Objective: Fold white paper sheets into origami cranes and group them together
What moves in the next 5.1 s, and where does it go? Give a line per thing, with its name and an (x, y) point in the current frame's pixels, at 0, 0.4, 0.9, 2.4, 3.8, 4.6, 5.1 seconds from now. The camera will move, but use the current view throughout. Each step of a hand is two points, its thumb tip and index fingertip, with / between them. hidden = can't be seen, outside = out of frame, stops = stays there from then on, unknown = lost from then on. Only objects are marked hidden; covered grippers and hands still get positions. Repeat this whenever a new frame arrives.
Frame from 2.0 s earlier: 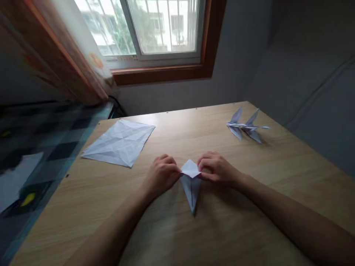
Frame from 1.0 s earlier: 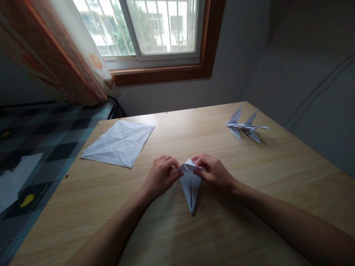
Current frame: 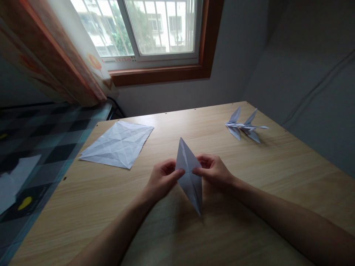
partly folded white origami paper: (189, 173) (195, 178) (187, 168) (188, 170) (188, 169) (187, 167) (185, 168)
left hand: (185, 171)/(185, 169) (177, 166)/(179, 164) (183, 173)/(186, 170) (180, 171)/(176, 159) (187, 186)/(188, 171) (187, 179)/(186, 180) (182, 173)/(181, 175)
right hand: (192, 171)/(190, 162) (206, 170)/(202, 173) (195, 171)/(192, 170) (195, 166)/(191, 151) (195, 171)/(194, 157) (191, 183)/(194, 176) (189, 169)/(192, 170)

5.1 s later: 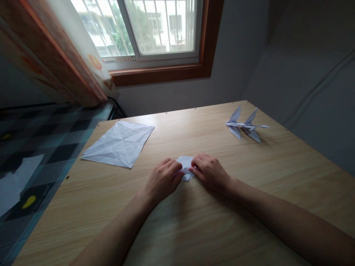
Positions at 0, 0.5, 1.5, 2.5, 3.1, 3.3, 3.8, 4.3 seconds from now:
partly folded white origami paper: (186, 167) (187, 166) (192, 170) (193, 172) (191, 167) (190, 168) (190, 170) (196, 173)
left hand: (183, 172)/(182, 175) (187, 180)/(188, 171) (190, 186)/(193, 171) (190, 182)/(194, 172) (186, 177)/(191, 172) (185, 177)/(190, 172) (184, 174)/(188, 171) (189, 183)/(197, 179)
right hand: (190, 168)/(193, 169) (192, 167)/(189, 166) (197, 161)/(192, 160) (201, 172)/(194, 172) (202, 180)/(194, 175) (194, 185)/(191, 174) (193, 172)/(191, 175) (202, 174)/(205, 177)

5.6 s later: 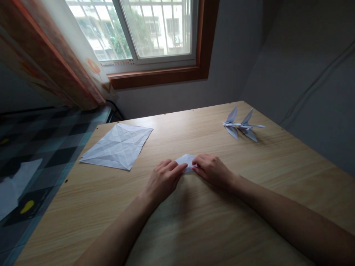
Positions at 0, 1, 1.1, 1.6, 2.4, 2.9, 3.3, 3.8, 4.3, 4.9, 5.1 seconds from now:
partly folded white origami paper: (187, 163) (188, 168) (189, 168) (190, 169) (187, 166) (183, 164) (184, 171) (181, 167) (181, 167) (184, 165) (184, 162)
left hand: (182, 171)/(187, 169) (183, 178)/(190, 175) (184, 177)/(191, 175) (186, 179)/(191, 175) (183, 170)/(182, 168) (183, 164)/(182, 168) (185, 165)/(185, 168) (178, 161)/(179, 169) (181, 162)/(177, 163) (184, 166)/(176, 161) (184, 165)/(179, 166)
right hand: (193, 167)/(194, 167) (193, 162)/(187, 161) (193, 163)/(188, 164) (196, 168)/(194, 170) (189, 164)/(191, 161) (184, 165)/(188, 160) (183, 166)/(187, 167) (181, 170)/(183, 165) (184, 167)/(185, 161) (186, 167)/(193, 161) (186, 166)/(192, 161)

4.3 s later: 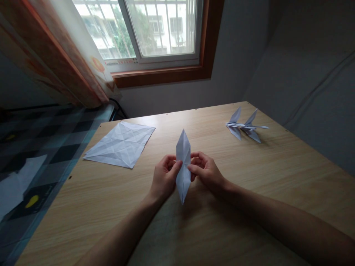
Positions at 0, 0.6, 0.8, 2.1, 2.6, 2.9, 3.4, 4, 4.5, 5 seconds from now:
partly folded white origami paper: (184, 166) (186, 164) (186, 161) (181, 159) (181, 164) (180, 165) (179, 169) (195, 170) (183, 163) (183, 167)
left hand: (183, 162)/(180, 162) (186, 165)/(178, 160) (187, 165)/(181, 166) (186, 166)/(184, 162) (187, 168)/(185, 164) (185, 166)/(183, 165) (182, 164)/(179, 164) (190, 171)/(188, 163) (187, 167)/(182, 165) (181, 162)/(177, 167)
right hand: (187, 167)/(187, 160) (188, 167)/(196, 160) (188, 165)/(195, 160) (189, 173)/(192, 156) (189, 167)/(191, 162) (183, 171)/(187, 167) (181, 181)/(182, 169) (206, 161)/(202, 161) (188, 159)/(188, 154) (184, 167)/(186, 163)

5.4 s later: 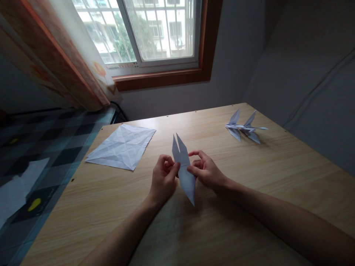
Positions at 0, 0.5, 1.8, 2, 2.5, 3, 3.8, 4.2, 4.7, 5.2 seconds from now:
partly folded white origami paper: (184, 168) (188, 177) (186, 180) (185, 179) (188, 174) (189, 172) (189, 174) (191, 173) (181, 169) (187, 173)
left hand: (182, 164)/(172, 166) (186, 170)/(187, 165) (183, 170)/(172, 143) (181, 168)/(183, 157) (187, 173)/(186, 166) (188, 170)/(184, 172) (186, 168)/(177, 168) (189, 171)/(187, 170) (181, 163)/(179, 165) (178, 169)/(180, 168)
right hand: (186, 168)/(188, 157) (187, 168)/(185, 159) (194, 180)/(186, 170) (194, 177)/(189, 170) (195, 175)/(193, 167) (189, 169)/(194, 169) (189, 168)/(192, 175) (192, 163)/(196, 168) (194, 172)/(185, 169) (190, 173)/(189, 171)

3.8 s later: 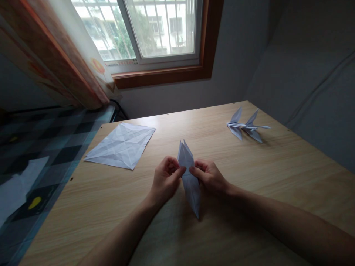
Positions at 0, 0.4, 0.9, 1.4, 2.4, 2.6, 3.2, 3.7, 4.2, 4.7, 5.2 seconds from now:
partly folded white origami paper: (189, 174) (192, 172) (181, 168) (187, 172) (187, 160) (186, 160) (187, 165) (185, 163) (187, 165) (190, 169) (196, 172)
left hand: (186, 168)/(177, 168) (189, 170)/(187, 170) (181, 163)/(179, 165) (178, 168)/(180, 168) (187, 170)/(184, 177) (189, 170)/(180, 168) (188, 169)/(185, 170) (187, 168)/(185, 168) (189, 171)/(189, 171) (196, 181)/(193, 185) (197, 181)/(191, 189)
right hand: (189, 168)/(192, 175) (192, 162)/(196, 168) (194, 172)/(185, 168) (190, 173)/(189, 171) (189, 172)/(196, 169) (190, 171)/(196, 166) (189, 172)/(187, 169) (188, 175)/(190, 168) (191, 168)/(197, 171) stops

